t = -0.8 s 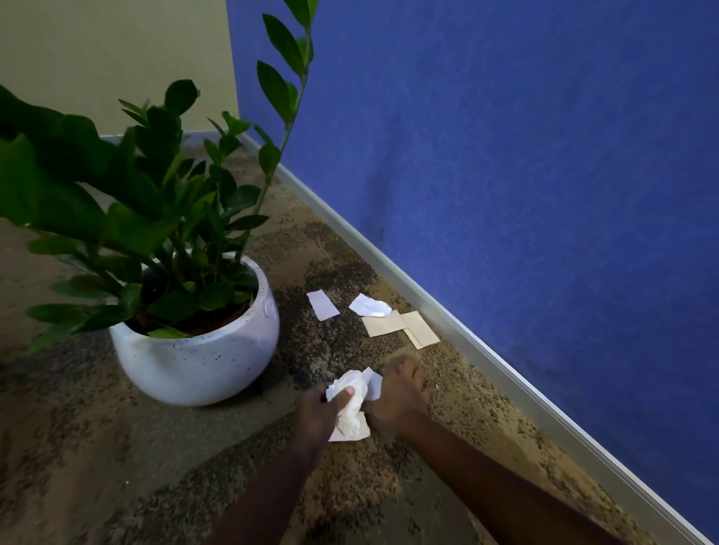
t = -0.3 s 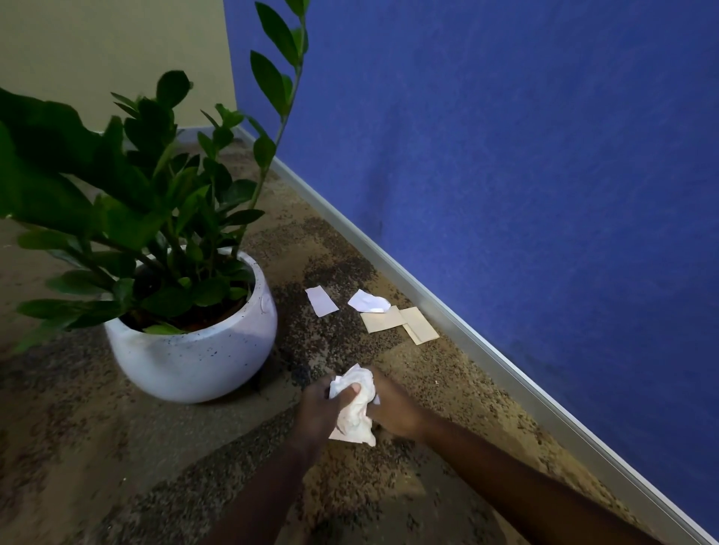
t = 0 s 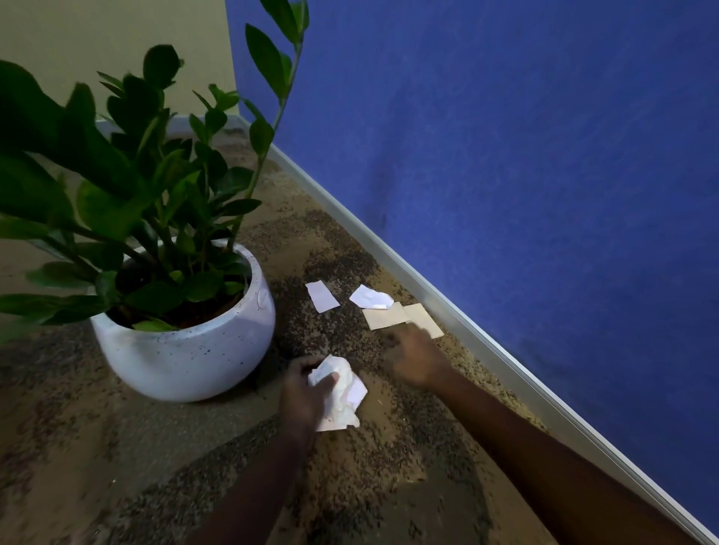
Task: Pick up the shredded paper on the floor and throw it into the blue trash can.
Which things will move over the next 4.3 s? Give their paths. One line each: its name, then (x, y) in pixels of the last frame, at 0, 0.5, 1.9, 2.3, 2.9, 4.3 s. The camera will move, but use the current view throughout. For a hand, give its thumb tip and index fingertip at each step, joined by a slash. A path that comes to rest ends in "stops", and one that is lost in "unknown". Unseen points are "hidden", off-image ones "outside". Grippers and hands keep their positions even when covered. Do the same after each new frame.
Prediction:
crumpled white paper bunch: (338, 393) (334, 397) (92, 417) outside outside outside
beige paper pieces: (403, 318) (381, 315) (110, 361) outside outside outside
left hand: (332, 379)/(319, 365) (325, 384)/(316, 374) (75, 403)/(63, 387) outside outside (319, 372)/(302, 337)
right hand: (383, 354)/(383, 325) (361, 332)/(375, 296) (125, 424)/(91, 387) outside outside (312, 331)/(320, 310)

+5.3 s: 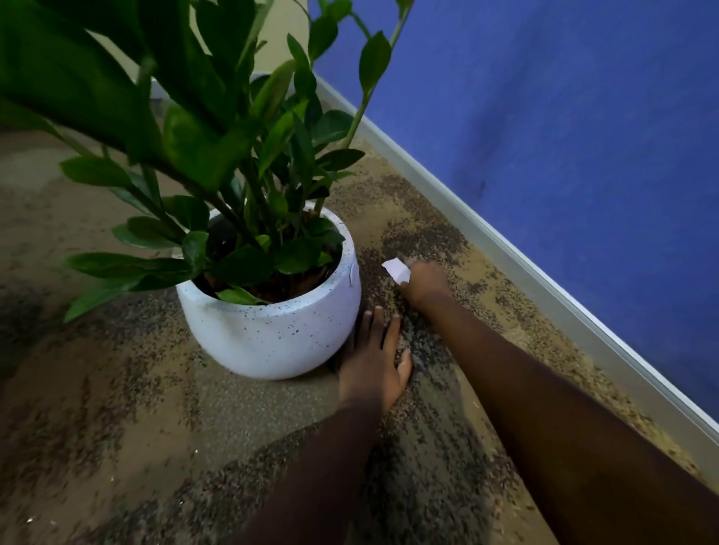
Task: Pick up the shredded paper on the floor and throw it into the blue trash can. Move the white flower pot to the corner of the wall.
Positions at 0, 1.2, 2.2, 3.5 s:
flat white paper slip: (397, 271) (77, 464) hidden hidden
left hand: (406, 346)/(393, 305) (135, 432)/(74, 459) outside unknown
right hand: (402, 275)/(414, 269) (146, 417)/(99, 424) (91, 438)/(70, 409) unknown

